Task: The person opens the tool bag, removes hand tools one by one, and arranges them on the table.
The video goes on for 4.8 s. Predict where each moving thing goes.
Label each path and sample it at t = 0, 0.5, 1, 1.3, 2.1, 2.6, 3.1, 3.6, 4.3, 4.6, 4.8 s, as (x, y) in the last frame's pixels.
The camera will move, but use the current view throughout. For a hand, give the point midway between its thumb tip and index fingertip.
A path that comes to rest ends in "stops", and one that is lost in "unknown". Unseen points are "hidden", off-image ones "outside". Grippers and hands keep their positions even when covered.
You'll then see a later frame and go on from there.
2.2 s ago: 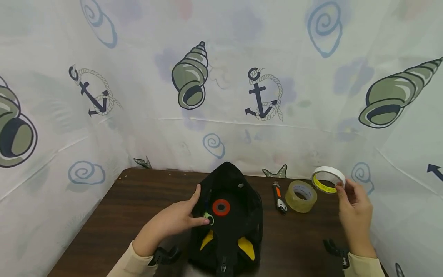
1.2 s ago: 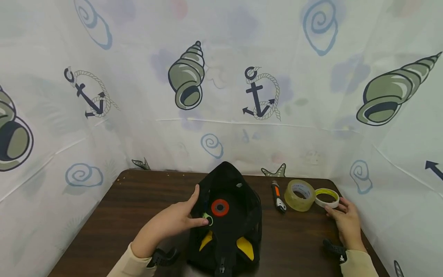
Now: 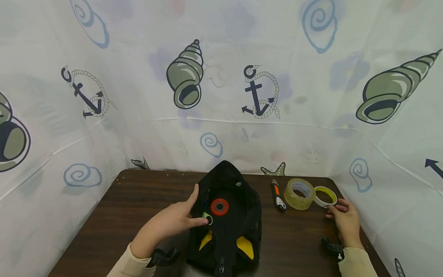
right hand: (328, 202) (335, 194) (312, 183) (286, 182) (219, 196) (204, 198) (208, 205) (213, 210) (218, 212) (217, 213) (216, 206)

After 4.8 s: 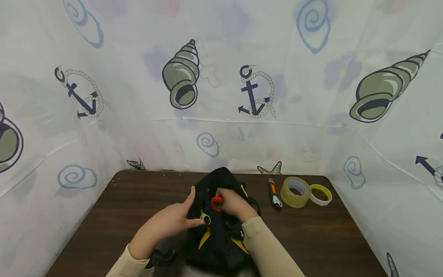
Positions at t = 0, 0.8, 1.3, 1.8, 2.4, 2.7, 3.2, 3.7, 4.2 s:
orange tape roll: (217, 203) (221, 192) (250, 185) (274, 205) (282, 221) stops
right hand: (213, 205) (219, 188) (248, 180) (274, 198) (279, 217) (278, 220) (277, 221) (278, 220) (280, 207)

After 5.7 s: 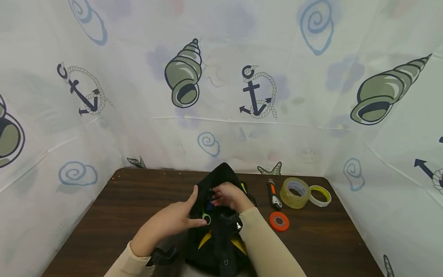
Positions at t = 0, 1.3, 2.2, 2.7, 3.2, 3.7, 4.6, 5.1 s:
blue and white glue stick: (210, 202) (213, 200) (215, 198) (226, 195) (244, 204) (280, 225) (312, 226) (306, 224)
right hand: (208, 190) (207, 199) (206, 193) (214, 190) (236, 194) (271, 211) (306, 224) (298, 225)

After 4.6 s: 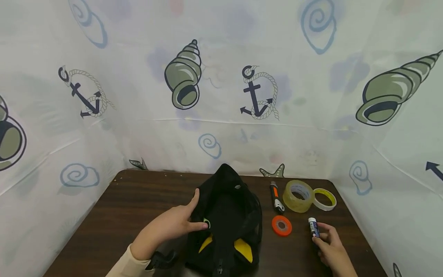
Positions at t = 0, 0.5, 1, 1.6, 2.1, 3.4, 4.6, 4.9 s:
blue and white glue stick: (316, 232) (309, 229) (304, 228) stops
light green scissors: (206, 221) (206, 221) (206, 221) (206, 221) (206, 221) (206, 221) (205, 214) (210, 209)
right hand: (310, 228) (301, 229) (299, 228) (303, 221) (245, 205) (198, 213) (202, 218) (205, 211)

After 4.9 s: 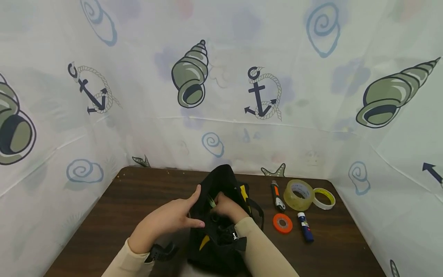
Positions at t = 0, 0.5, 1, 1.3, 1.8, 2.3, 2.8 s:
light green scissors: (213, 206) (222, 196) (253, 197) (272, 207) (319, 226) (326, 231) (327, 230)
right hand: (208, 209) (216, 200) (243, 198) (263, 201) (311, 220) (319, 228) (324, 234)

